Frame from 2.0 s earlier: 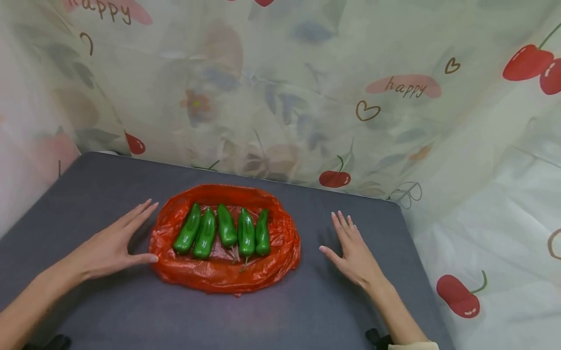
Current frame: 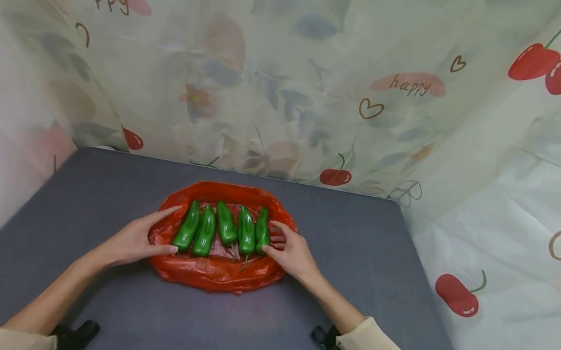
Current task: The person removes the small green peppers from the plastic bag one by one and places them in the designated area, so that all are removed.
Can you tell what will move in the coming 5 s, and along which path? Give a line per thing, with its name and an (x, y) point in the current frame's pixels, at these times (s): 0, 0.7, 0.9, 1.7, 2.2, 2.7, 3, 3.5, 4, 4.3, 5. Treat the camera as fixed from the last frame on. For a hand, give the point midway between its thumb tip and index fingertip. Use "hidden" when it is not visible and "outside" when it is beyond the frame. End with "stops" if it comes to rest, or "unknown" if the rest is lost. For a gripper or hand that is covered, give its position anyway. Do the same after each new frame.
small green pepper: (262, 231) (262, 230) (262, 229) (269, 223) (283, 218) (298, 220) (308, 216) (318, 211) (320, 205) stops
right hand: (267, 232) (262, 231) (262, 231) (271, 227) (285, 221) (301, 223) (310, 218) (320, 211) (320, 205) stops

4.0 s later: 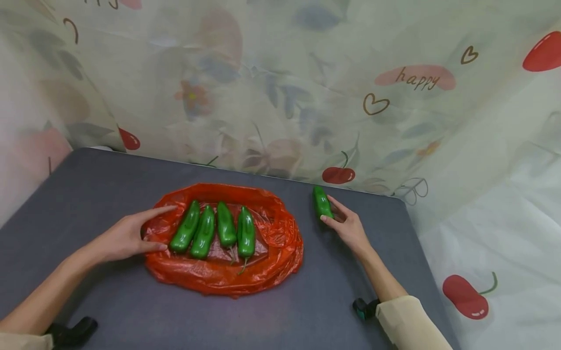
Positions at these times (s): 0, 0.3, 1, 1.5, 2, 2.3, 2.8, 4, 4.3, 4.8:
right hand: (322, 205) (321, 204) (323, 203) (328, 205) (332, 207) (328, 209) (314, 212) (276, 223) (267, 224) (254, 232)

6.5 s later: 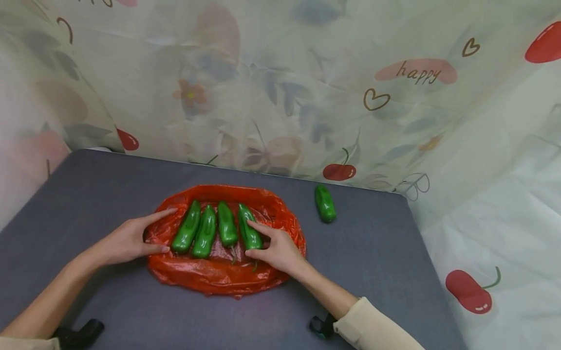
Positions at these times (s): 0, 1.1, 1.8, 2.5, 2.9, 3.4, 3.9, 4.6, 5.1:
small green pepper: (250, 229) (273, 219) (305, 210) (330, 204) (338, 199) (346, 199) (345, 198) (340, 200) (336, 202)
right hand: (248, 234) (272, 227) (303, 218) (326, 209) (334, 204) (343, 201) (342, 201) (338, 203) (335, 206)

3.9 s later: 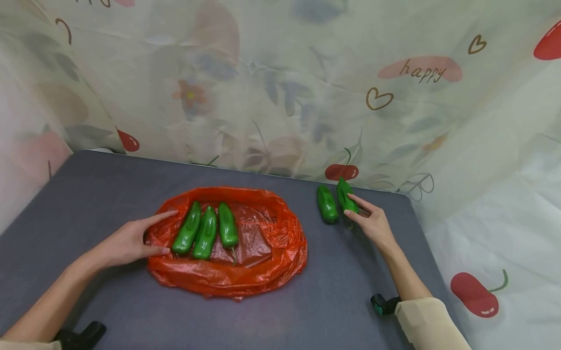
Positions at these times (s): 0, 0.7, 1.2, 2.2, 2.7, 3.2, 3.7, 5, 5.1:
right hand: (344, 201) (340, 204) (337, 206) (345, 205) (336, 208) (319, 213) (300, 219) (252, 227) (250, 227)

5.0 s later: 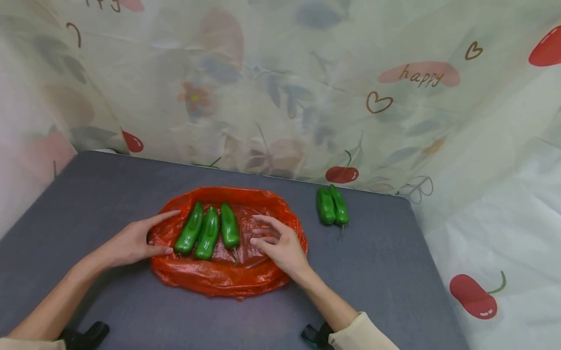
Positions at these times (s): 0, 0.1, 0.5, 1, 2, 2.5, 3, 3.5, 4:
small green pepper: (230, 226) (230, 226) (230, 226) (230, 226) (227, 224) (229, 222) (231, 219) (236, 217) (245, 218)
right hand: (253, 227) (251, 227) (241, 224) (232, 225) (225, 226) (230, 223) (234, 219) (240, 219) (251, 219)

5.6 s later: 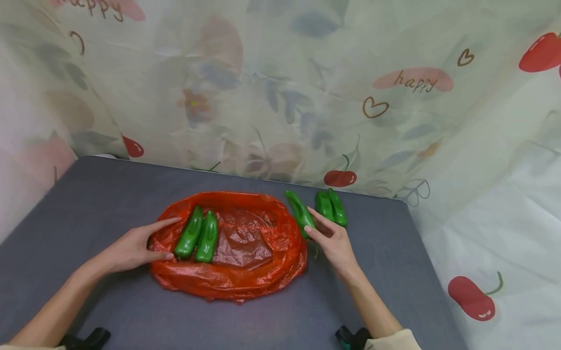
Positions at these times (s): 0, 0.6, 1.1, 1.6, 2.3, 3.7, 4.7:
small green pepper: (302, 214) (324, 209) (339, 206) (348, 205) (354, 206) (349, 208) (349, 208)
right hand: (306, 217) (327, 210) (340, 208) (349, 206) (353, 206) (354, 208) (347, 211)

